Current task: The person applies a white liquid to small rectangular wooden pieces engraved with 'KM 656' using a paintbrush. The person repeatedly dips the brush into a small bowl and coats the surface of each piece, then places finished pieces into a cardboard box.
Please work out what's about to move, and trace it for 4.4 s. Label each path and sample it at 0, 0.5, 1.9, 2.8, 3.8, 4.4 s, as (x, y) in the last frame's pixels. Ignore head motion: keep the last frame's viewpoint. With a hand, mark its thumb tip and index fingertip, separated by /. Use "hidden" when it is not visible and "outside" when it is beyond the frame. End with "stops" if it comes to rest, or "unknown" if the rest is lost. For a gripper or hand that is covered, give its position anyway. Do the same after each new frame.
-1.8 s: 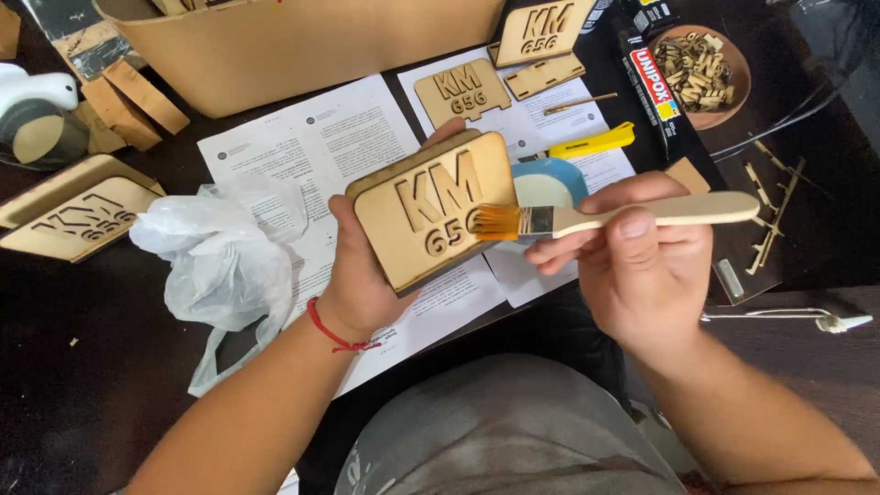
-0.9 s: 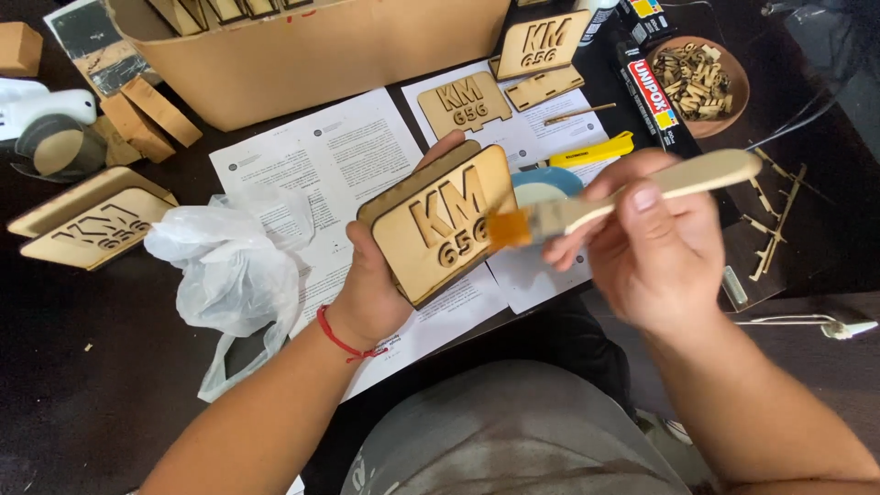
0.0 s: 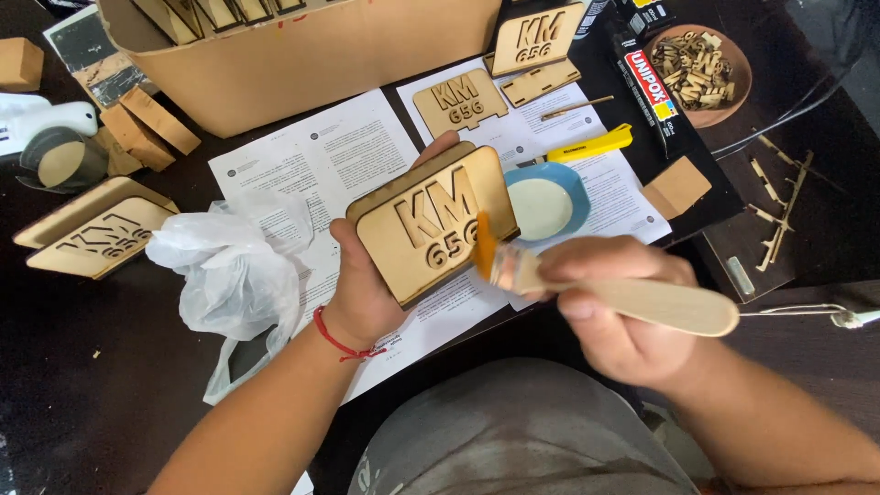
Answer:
wooden-handled paintbrush: (598, 286) (556, 331) (568, 284) (582, 250) (562, 298) (579, 266)
left hand: (338, 226)/(451, 141) (366, 261)/(452, 147) (345, 253)/(422, 139) (350, 244)/(421, 128) (363, 251)/(447, 144) (354, 250)/(442, 142)
right hand: (574, 298)/(556, 264) (531, 330)/(513, 306) (542, 285)/(533, 265) (564, 250)/(538, 240) (538, 295)/(549, 280) (561, 262)/(542, 263)

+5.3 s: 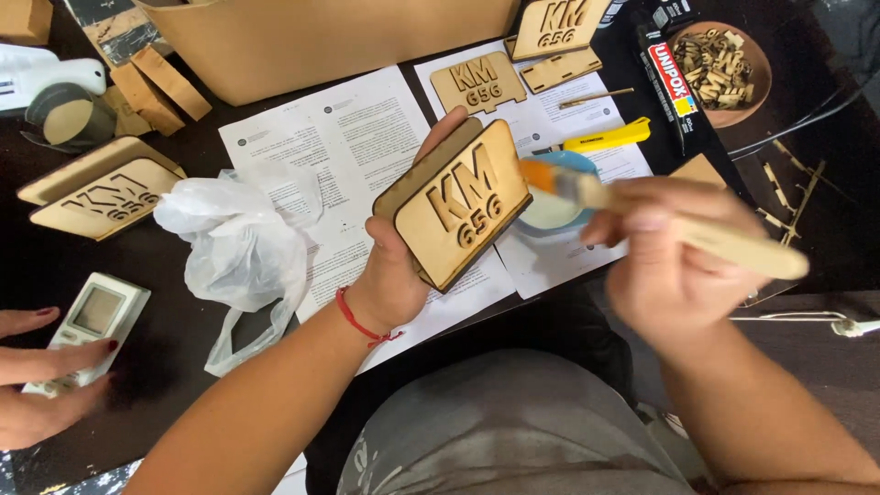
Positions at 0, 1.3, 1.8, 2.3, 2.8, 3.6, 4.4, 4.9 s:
wooden KM 656 napkin holder: (454, 203) (446, 200) (480, 232) (428, 169) (434, 174) (454, 188) (462, 196) (448, 185)
wooden-handled paintbrush: (657, 220) (569, 293) (555, 219) (678, 159) (647, 151) (554, 151) (654, 249) (605, 169)
left hand: (373, 224)/(461, 114) (371, 223)/(452, 112) (388, 193)/(525, 167) (331, 161)/(442, 95) (339, 166)/(451, 100) (365, 182)/(468, 107) (352, 177)/(490, 117) (345, 169)/(475, 107)
right hand: (645, 203)/(625, 193) (553, 286)/(532, 261) (529, 227)/(508, 213) (675, 158)/(649, 165) (641, 137)/(623, 157) (568, 129)/(541, 141) (681, 270)/(625, 270) (597, 168)/(579, 179)

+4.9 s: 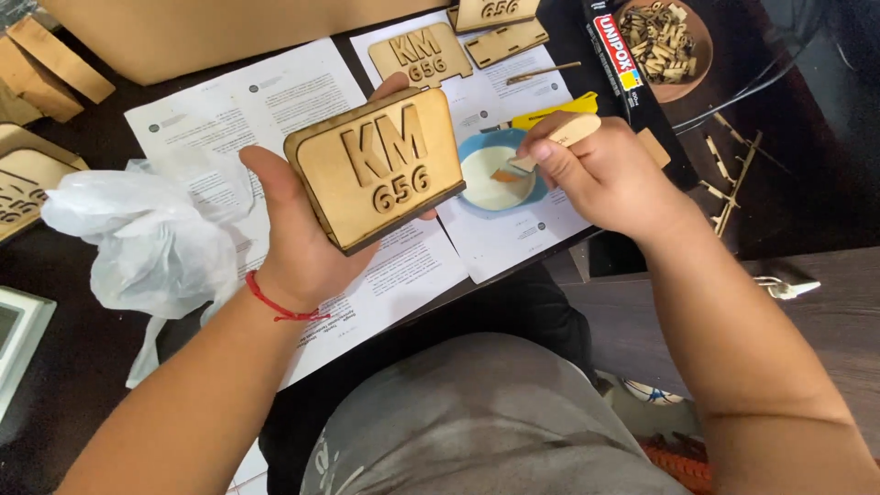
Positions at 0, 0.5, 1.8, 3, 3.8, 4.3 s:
wooden KM 656 napkin holder: (377, 169) (393, 173) (411, 200) (406, 191) (372, 167) (360, 165)
wooden-handled paintbrush: (547, 147) (654, 91) (507, 185) (576, 259) (606, 219) (538, 261)
left hand: (246, 155)/(404, 83) (273, 159)/(412, 92) (284, 161)/(453, 126) (263, 173)/(434, 104) (260, 184)/(371, 70) (304, 191)/(326, 62)
right hand: (539, 147)/(523, 158) (687, 55)/(654, 81) (475, 195)/(452, 164) (550, 271)/(512, 254) (597, 198)/(570, 198) (521, 271)/(501, 256)

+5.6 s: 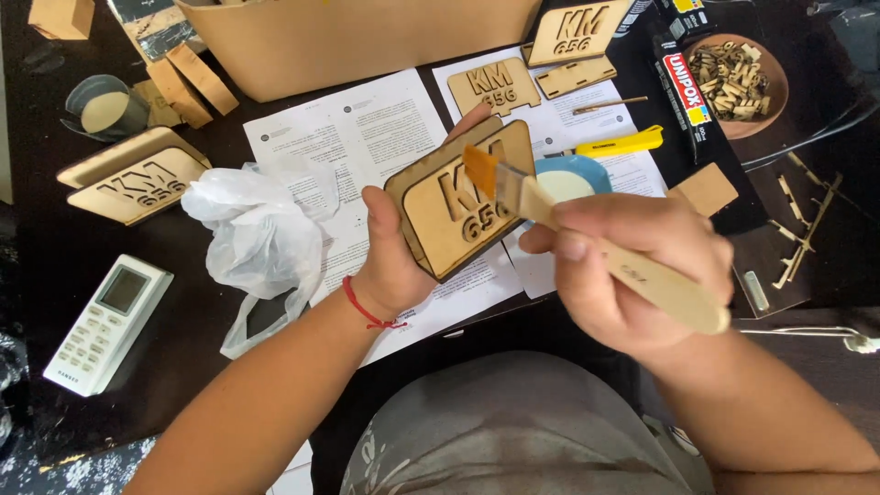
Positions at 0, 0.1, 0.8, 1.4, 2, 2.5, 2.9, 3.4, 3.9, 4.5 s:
wooden KM 656 napkin holder: (461, 199) (459, 199) (468, 209) (473, 208) (474, 215) (475, 215) (481, 221) (480, 218) (492, 227) (493, 228)
wooden-handled paintbrush: (588, 245) (566, 245) (617, 201) (644, 251) (649, 214) (633, 240) (648, 209) (720, 231) (743, 207) (663, 277)
left hand: (368, 191)/(487, 112) (370, 192)/(482, 113) (379, 185)/(507, 128) (378, 181)/(509, 133) (384, 185)/(514, 137) (387, 191)/(512, 138) (398, 193)/(517, 145) (391, 192)/(515, 141) (420, 231)/(519, 149) (419, 216)/(527, 153)
right hand: (570, 236)/(573, 219) (550, 246)/(542, 224) (576, 178)/(572, 171) (601, 239)/(583, 243) (628, 193)/(619, 187) (607, 229)/(601, 219) (627, 187)/(618, 184) (684, 222)/(672, 194) (702, 187)/(679, 172) (640, 289)/(610, 266)

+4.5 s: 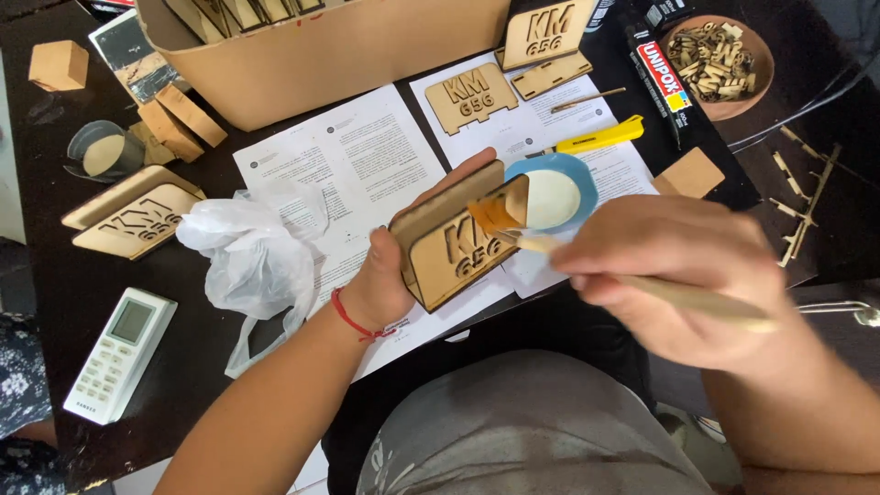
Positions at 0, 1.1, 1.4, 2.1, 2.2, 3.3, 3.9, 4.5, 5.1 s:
wooden KM 656 napkin holder: (459, 237) (451, 225) (448, 225) (450, 226) (446, 223) (455, 230) stops
wooden-handled paintbrush: (619, 272) (636, 208) (594, 257) (638, 263) (606, 258) (613, 247) (693, 231) (613, 259) (674, 267)
left hand: (379, 233)/(493, 159) (361, 222)/(477, 144) (359, 220)/(476, 142) (360, 221)/(479, 146) (355, 217)/(479, 141) (370, 219)/(490, 155) (366, 221)/(489, 155) (375, 229)/(491, 158) (373, 231)/(487, 152)
right hand: (595, 285)/(570, 265) (617, 197)/(599, 183) (572, 254)/(550, 243) (606, 257)/(587, 240) (582, 252)/(569, 238) (576, 247)/(557, 234) (646, 225)/(637, 197) (592, 256)/(594, 240) (655, 262)/(633, 240)

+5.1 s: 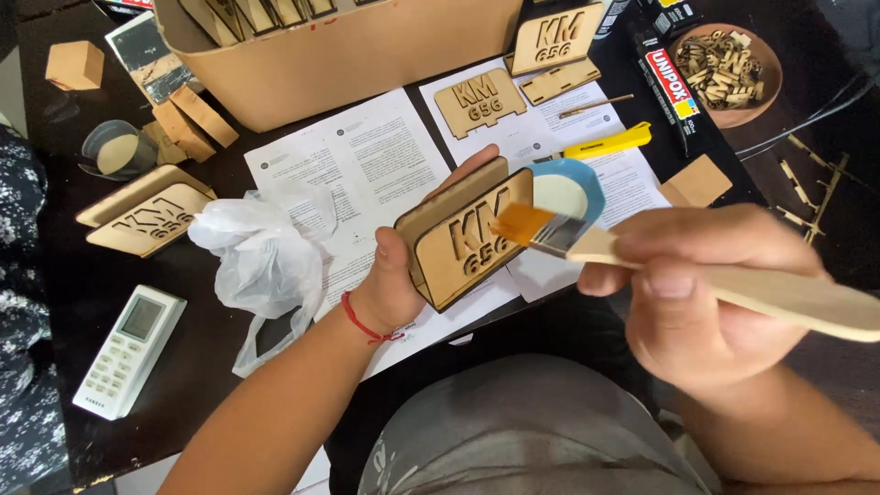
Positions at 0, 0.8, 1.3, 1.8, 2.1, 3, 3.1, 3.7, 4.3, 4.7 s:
wooden KM 656 napkin holder: (465, 234) (461, 228) (462, 232) (464, 233) (460, 230) (460, 228) (453, 220) (454, 218) (460, 229) (464, 229)
wooden-handled paintbrush: (681, 272) (600, 311) (568, 324) (586, 298) (579, 308) (560, 285) (561, 284) (544, 304) (558, 276) (616, 231)
left hand: (383, 232)/(495, 156) (366, 214)/(494, 151) (374, 221)/(497, 154) (376, 220)/(498, 155) (369, 216)/(489, 155) (368, 206)/(495, 154) (355, 195)/(486, 148) (359, 199)/(481, 142) (379, 206)/(490, 159) (382, 210)/(498, 155)
right hand: (661, 267)/(639, 244) (573, 309)/(550, 298) (538, 329)/(520, 308) (552, 289)/(539, 278) (539, 304)/(530, 291) (523, 283)/(519, 268) (536, 286)/(525, 268) (527, 294)/(518, 285) (543, 281)/(519, 271) (584, 225)/(569, 218)

